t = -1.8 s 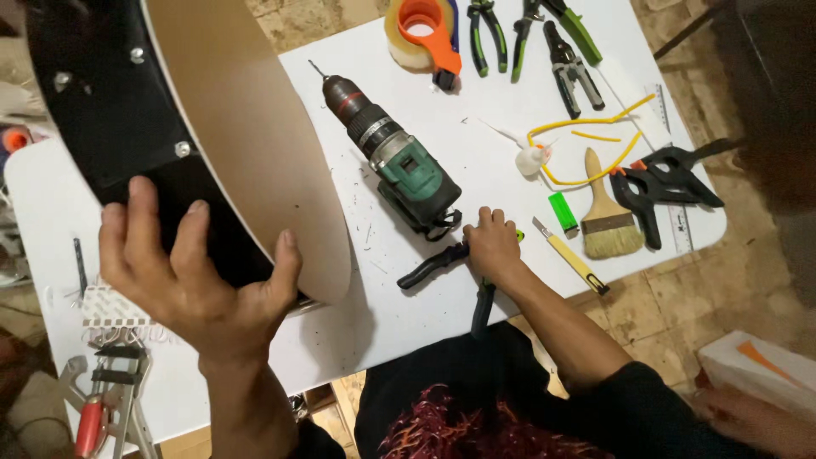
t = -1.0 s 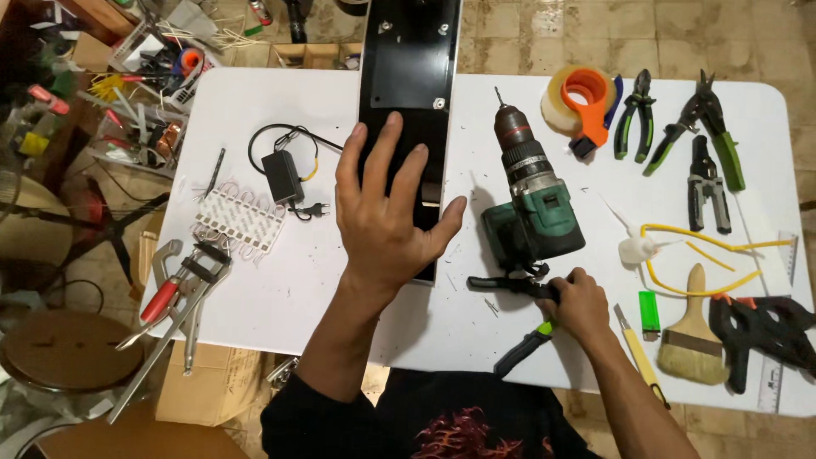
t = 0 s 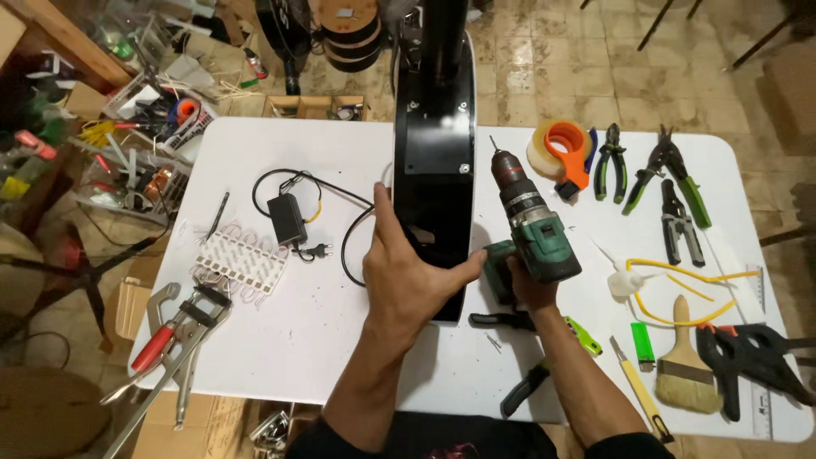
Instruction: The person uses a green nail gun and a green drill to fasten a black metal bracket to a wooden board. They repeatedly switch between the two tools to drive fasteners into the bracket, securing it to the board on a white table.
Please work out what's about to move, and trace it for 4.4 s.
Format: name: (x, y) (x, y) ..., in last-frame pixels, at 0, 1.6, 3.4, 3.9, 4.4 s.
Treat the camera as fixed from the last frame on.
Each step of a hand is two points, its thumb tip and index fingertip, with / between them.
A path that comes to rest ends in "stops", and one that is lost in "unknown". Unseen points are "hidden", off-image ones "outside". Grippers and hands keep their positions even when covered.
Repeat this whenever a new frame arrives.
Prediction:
round black-rimmed board with metal bracket: (433, 179) (433, 174) (447, 181) (458, 194) (454, 190)
green cordless drill: (535, 229) (569, 2) hidden outside outside
left hand: (480, 253)/(374, 186) (487, 225)/(395, 168) (495, 216)/(445, 123) (498, 215)/(449, 126) (499, 210)/(449, 116)
right hand: (511, 257)/(519, 241) (638, 106)/outside unknown

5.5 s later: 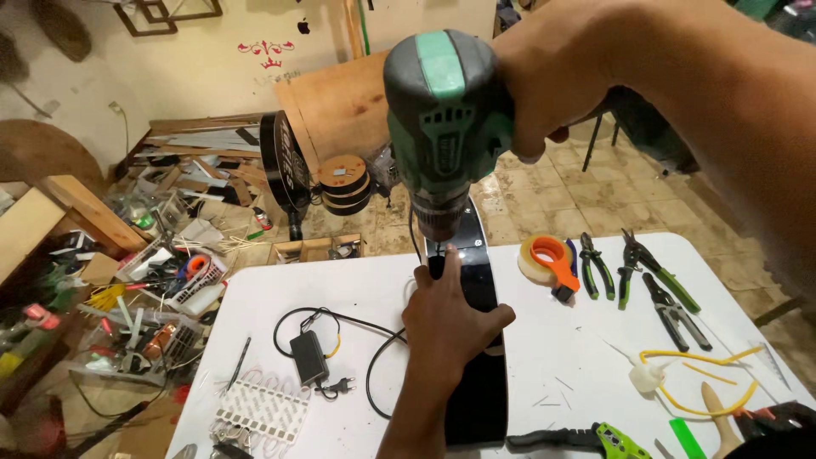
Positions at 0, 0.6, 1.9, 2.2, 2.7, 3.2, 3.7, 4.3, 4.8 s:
green cordless drill: (449, 134) (457, 125) (459, 128) (460, 132) (464, 123) (457, 121) (455, 125) (445, 153) (458, 132)
left hand: (510, 312)/(451, 245) (506, 310)/(450, 245) (510, 315)/(454, 250) (511, 316)/(454, 250) (511, 313)/(454, 251) (509, 310)/(453, 247) (508, 311)/(451, 247) (506, 311)/(455, 254) (508, 319)/(459, 260)
right hand: (542, 152)/(533, 143) (545, 150)/(524, 143) (551, 156)/(548, 144) (553, 159)/(558, 147) (550, 153)/(540, 149) (539, 156)/(535, 151) (540, 156)/(523, 150) (523, 171)/(503, 165) (537, 166)/(525, 158)

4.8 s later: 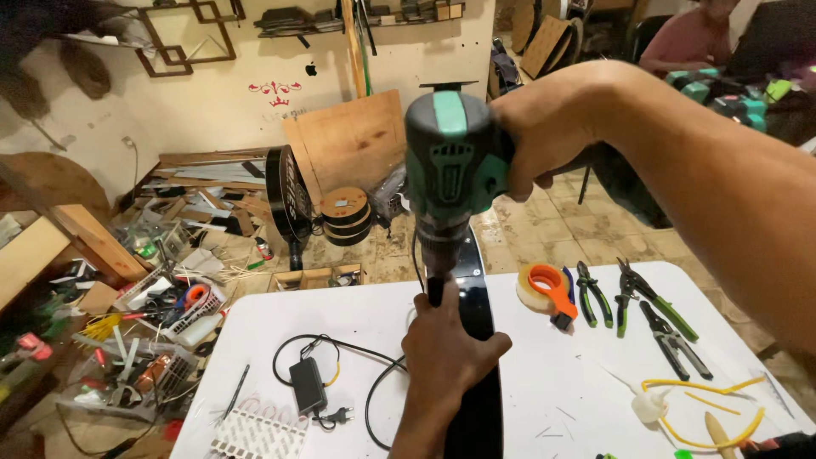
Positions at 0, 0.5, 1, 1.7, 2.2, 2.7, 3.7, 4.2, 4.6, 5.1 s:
round black-rimmed board with metal bracket: (465, 329) (465, 334) (461, 329) (462, 327) (460, 327) (460, 327) (465, 313) (467, 315) (468, 311) (475, 311)
green cordless drill: (455, 166) (464, 161) (529, 136) (623, 286) (565, 343) (560, 349) (557, 337) (562, 338) (560, 346) (560, 346)
left hand: (505, 341)/(458, 285) (508, 343)/(453, 280) (506, 343)/(452, 279) (500, 342)/(443, 275) (499, 345)/(436, 278) (500, 345)/(436, 279) (503, 346)/(425, 286) (500, 339)/(423, 284) (504, 335)/(422, 284) (499, 332)/(433, 279)
right hand: (525, 195)/(514, 188) (536, 191)/(527, 185) (585, 187)/(562, 133) (589, 315)/(604, 307) (544, 354)/(559, 348) (539, 360)/(553, 362) (536, 363)/(542, 343) (562, 402)/(571, 388) outside outside

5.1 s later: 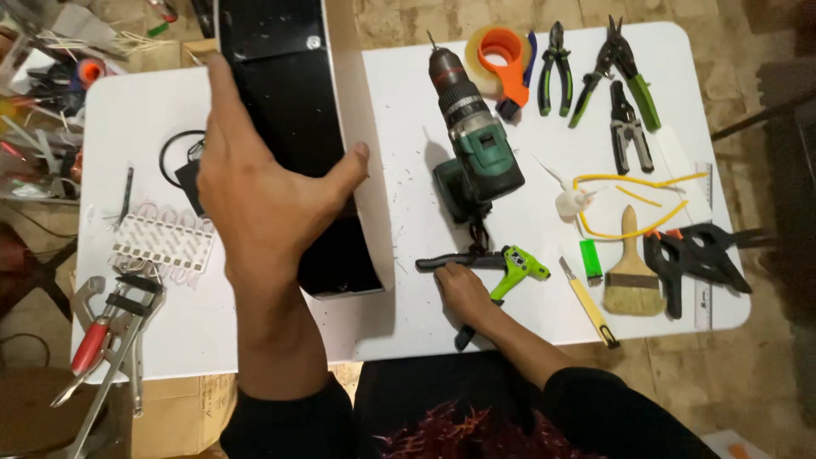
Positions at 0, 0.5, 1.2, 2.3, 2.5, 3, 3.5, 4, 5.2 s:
round black-rimmed board with metal bracket: (306, 115) (324, 117) (293, 132) (266, 136) (265, 141) (265, 142) (260, 144) (250, 145) (325, 131)
small metal rivet: hidden (445, 276) (321, 85) (220, 96) (225, 112) (223, 121) (249, 116) (240, 119) hidden
left hand: (355, 147)/(208, 56) (353, 143)/(221, 49) (370, 160)/(201, 69) (277, 162)/(227, 109) (233, 133)/(210, 65) (269, 152)/(206, 44) (274, 168)/(220, 46) (237, 123)/(235, 117) (249, 95)/(239, 101)
right hand: (442, 284)/(442, 283) (450, 276)/(441, 274) (331, 75)/(332, 61) (236, 93)/(220, 84) (239, 110)/(229, 101) (235, 113)/(229, 109) (247, 127)/(241, 113) (254, 133)/(243, 104) (522, 277)/(546, 248)

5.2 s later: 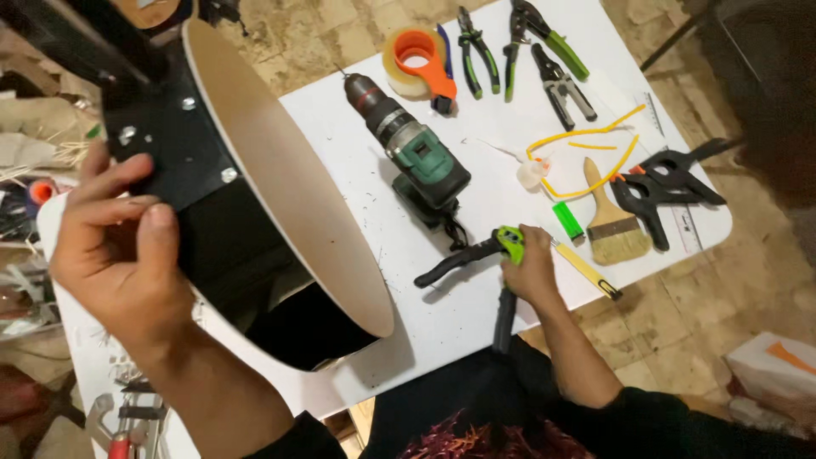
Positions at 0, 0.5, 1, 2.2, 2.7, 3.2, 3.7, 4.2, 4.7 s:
round black-rimmed board with metal bracket: (249, 204) (251, 203) (253, 205) (252, 216) (235, 238) stops
lime green and black rivet gun: (502, 261) (449, 306) (69, 226) (126, 224) (123, 242) (191, 221) (226, 261) (178, 283) (204, 296)
left hand: (156, 200)/(148, 208) (142, 211)/(137, 219) (133, 202)/(137, 206) (165, 226)/(49, 189) (169, 285)/(225, 258) (96, 169)/(106, 128) (80, 189)/(155, 162) (92, 189)/(162, 149) (99, 187)/(178, 145)
right hand: (508, 261)/(521, 225) (486, 290)/(459, 209) outside (33, 192)/(18, 154) (20, 210)/(13, 180) (13, 241)/(9, 184) (138, 215)/outside (341, 275)/(173, 57) (312, 328)/(282, 193)

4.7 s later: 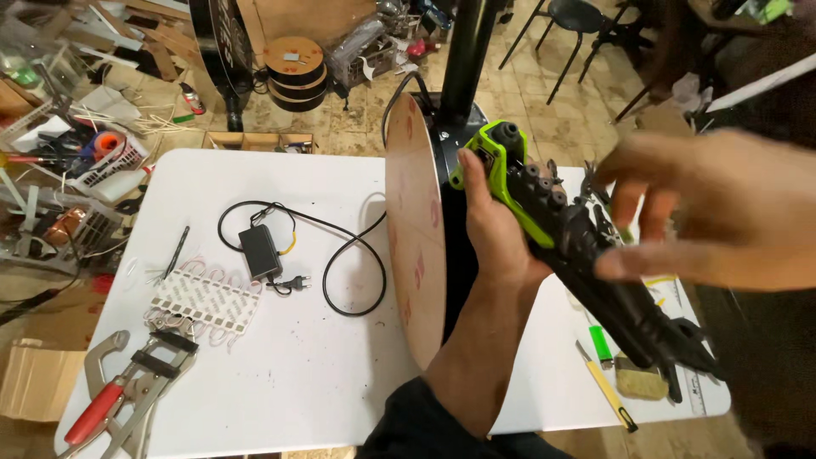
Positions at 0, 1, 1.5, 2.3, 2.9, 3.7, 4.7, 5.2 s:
lime green and black rivet gun: (555, 227) (563, 230) (561, 223) (564, 223) (563, 223) (561, 218) (546, 211) (554, 235)
left hand: (462, 152)/(527, 151) (463, 163)/(529, 153) (465, 166)/(530, 148) (465, 160)/(521, 155) (470, 167)/(519, 146) (461, 162)/(523, 143) (457, 168)/(517, 179) (455, 167)/(522, 162)
right hand: (605, 273)/(595, 197) (599, 314)/(612, 247) (673, 283)/(648, 164) (653, 309)/(651, 228) (702, 271)/(705, 186) (661, 300)/(654, 218) (715, 157)/(698, 114) (593, 325)/(619, 269)

